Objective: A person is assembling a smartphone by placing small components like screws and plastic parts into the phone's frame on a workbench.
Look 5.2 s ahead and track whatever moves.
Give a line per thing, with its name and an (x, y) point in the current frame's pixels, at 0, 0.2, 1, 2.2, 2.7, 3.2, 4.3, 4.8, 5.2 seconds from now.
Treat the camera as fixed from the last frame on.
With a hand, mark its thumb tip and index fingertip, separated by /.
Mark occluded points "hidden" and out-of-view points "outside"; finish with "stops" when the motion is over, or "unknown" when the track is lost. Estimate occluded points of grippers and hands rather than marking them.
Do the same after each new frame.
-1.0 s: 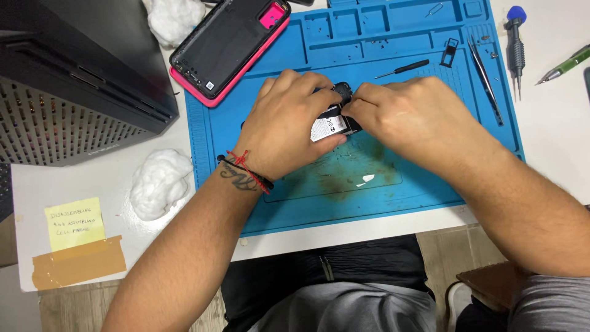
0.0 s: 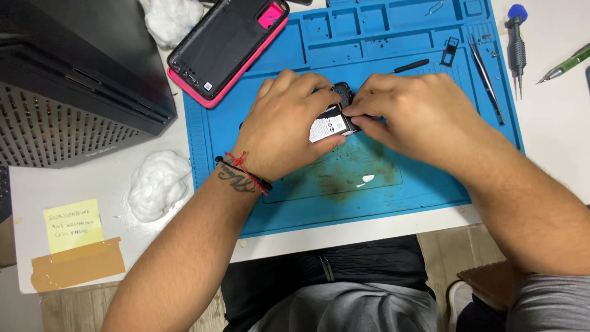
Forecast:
opened black smartphone with exposed battery: (301, 126) (300, 128) (301, 127) (300, 126) (300, 127) (300, 126) (301, 129) (313, 150) (315, 150)
left hand: (343, 143)/(340, 103) (342, 143)/(341, 104) (342, 145)/(340, 105) (342, 143)/(341, 104) (342, 144)/(340, 105) (343, 143)/(340, 103) (338, 138)/(337, 100) (350, 138)/(321, 111) (347, 135)/(322, 114)
right hand: (358, 119)/(350, 110) (357, 120)/(351, 113) (368, 111)/(363, 100) (369, 131)/(375, 132) (355, 111)/(369, 114) (362, 107)/(369, 122) (360, 115)/(361, 109) (348, 112)/(352, 111) (351, 109)/(357, 117)

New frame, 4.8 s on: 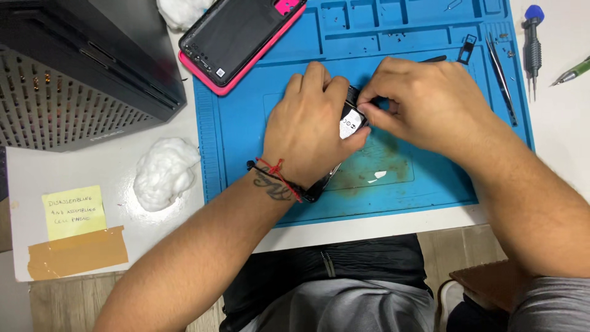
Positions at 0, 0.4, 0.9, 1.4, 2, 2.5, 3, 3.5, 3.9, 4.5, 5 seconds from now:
left hand: (364, 131)/(337, 103) (362, 129)/(338, 105) (364, 132)/(339, 102) (359, 129)/(336, 104) (365, 138)/(340, 102) (365, 138)/(340, 101) (368, 130)/(338, 104) (364, 136)/(338, 105) (368, 128)/(340, 105) (364, 139)/(343, 101) (365, 127)/(354, 96)
right hand: (364, 105)/(367, 105) (367, 102)/(372, 111) (373, 107)/(364, 102) (367, 113)/(372, 118) (372, 111)/(363, 104) (367, 110)/(368, 111) (373, 103)/(385, 121) (367, 102)/(367, 104) (368, 104)/(377, 112) (365, 108)/(364, 103) (371, 98)/(378, 93)

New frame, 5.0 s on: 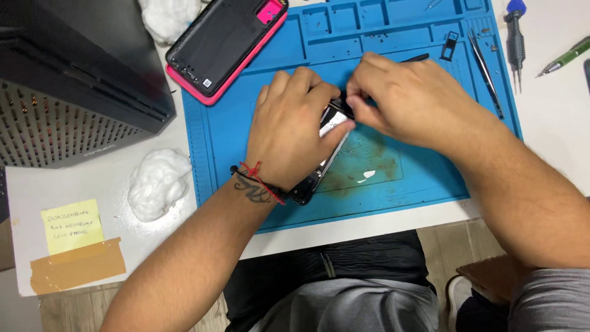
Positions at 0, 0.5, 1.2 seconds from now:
opened black smartphone with exposed battery: (312, 148) (328, 146) (325, 146)
left hand: (350, 127)/(336, 98) (351, 95)/(348, 93) (349, 94)/(352, 92)
right hand: (354, 99)/(361, 93) (345, 89)/(361, 100) (476, 67)/(494, 72)

